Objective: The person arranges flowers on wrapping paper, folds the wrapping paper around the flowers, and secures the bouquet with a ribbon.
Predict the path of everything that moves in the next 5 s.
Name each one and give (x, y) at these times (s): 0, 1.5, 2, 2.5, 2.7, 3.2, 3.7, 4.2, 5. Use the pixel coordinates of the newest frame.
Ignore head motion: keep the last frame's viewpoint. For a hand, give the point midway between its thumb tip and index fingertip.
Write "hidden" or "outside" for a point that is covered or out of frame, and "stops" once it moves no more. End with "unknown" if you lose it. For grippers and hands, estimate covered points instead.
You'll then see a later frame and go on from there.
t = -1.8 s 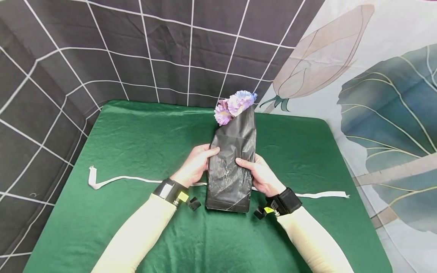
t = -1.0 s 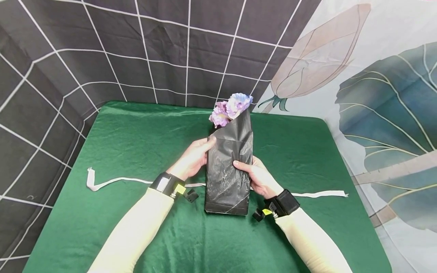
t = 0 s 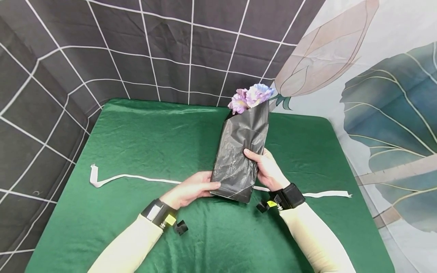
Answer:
flower bouquet wrapped in black paper: (242, 147) (228, 165) stops
left hand: (224, 180) (215, 166) (220, 171) (227, 185) (226, 193) (228, 194) (227, 193) (189, 184) (172, 168)
right hand: (247, 149) (243, 157) (244, 157) (240, 171) (239, 183) (241, 187) (246, 184) (271, 192) (288, 179)

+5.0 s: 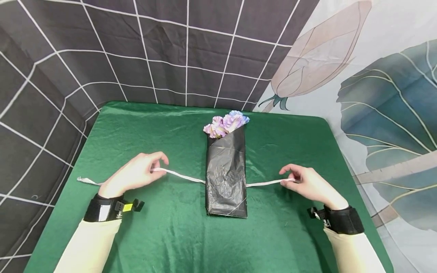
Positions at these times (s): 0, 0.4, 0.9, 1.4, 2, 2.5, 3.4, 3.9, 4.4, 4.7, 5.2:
pale pink ribbon: (203, 182) (204, 180) (212, 173) (220, 168) (222, 165) (225, 165) (226, 161) (225, 162) (229, 162) stops
left hand: (168, 170) (192, 157) (242, 150) (242, 149) (241, 138) (253, 150) (227, 167) (227, 163) stops
right hand: (284, 179) (279, 161) (251, 143) (252, 138) (236, 163) (227, 172) (226, 166) (228, 165) (232, 167) stops

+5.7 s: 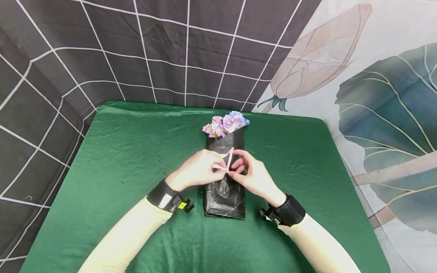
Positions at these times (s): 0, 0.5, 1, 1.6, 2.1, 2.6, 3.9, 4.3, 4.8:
flower bouquet wrapped in black paper: (225, 165) (225, 165) (225, 165) (223, 163) (222, 158) (219, 156) stops
pale pink ribbon: (227, 168) (227, 171) (228, 170) (223, 173) (220, 176) stops
left hand: (227, 172) (226, 171) (226, 167) (210, 167) (189, 172) (180, 175) (170, 172) (173, 173) (183, 168)
right hand: (233, 164) (232, 180) (234, 179) (258, 178) (270, 184) (278, 186) (285, 185) (284, 186) (268, 176)

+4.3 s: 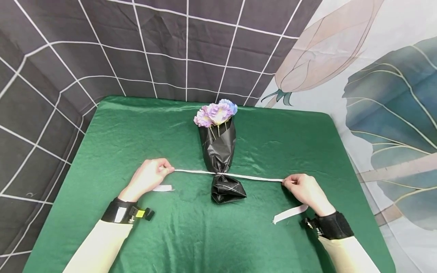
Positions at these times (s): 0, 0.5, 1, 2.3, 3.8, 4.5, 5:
left hand: (174, 171) (184, 165) (210, 171) (207, 162) (217, 160) stops
right hand: (287, 184) (272, 173) (244, 177) (244, 180) (244, 180) (244, 179) (257, 170)

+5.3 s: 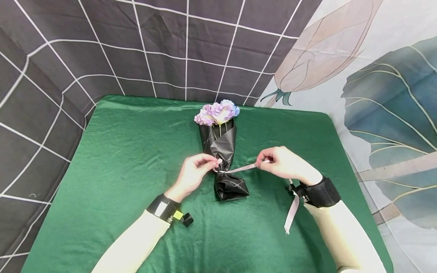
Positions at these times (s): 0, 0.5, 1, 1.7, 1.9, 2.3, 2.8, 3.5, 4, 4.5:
left hand: (219, 163) (223, 167) (227, 170) (225, 168) (224, 167) (223, 166) (208, 159) (202, 161) (206, 165) (213, 164)
right hand: (262, 166) (250, 145) (206, 141) (223, 158) (227, 168) (225, 167) stops

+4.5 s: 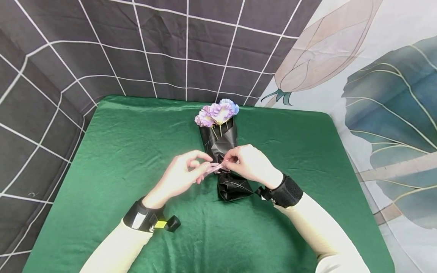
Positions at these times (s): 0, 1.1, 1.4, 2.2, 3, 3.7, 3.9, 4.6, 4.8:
left hand: (212, 164) (209, 185) (211, 173) (222, 164) stops
right hand: (227, 164) (226, 164) (226, 164) (224, 160) (211, 204) (209, 210) (210, 204) (237, 170) (244, 166)

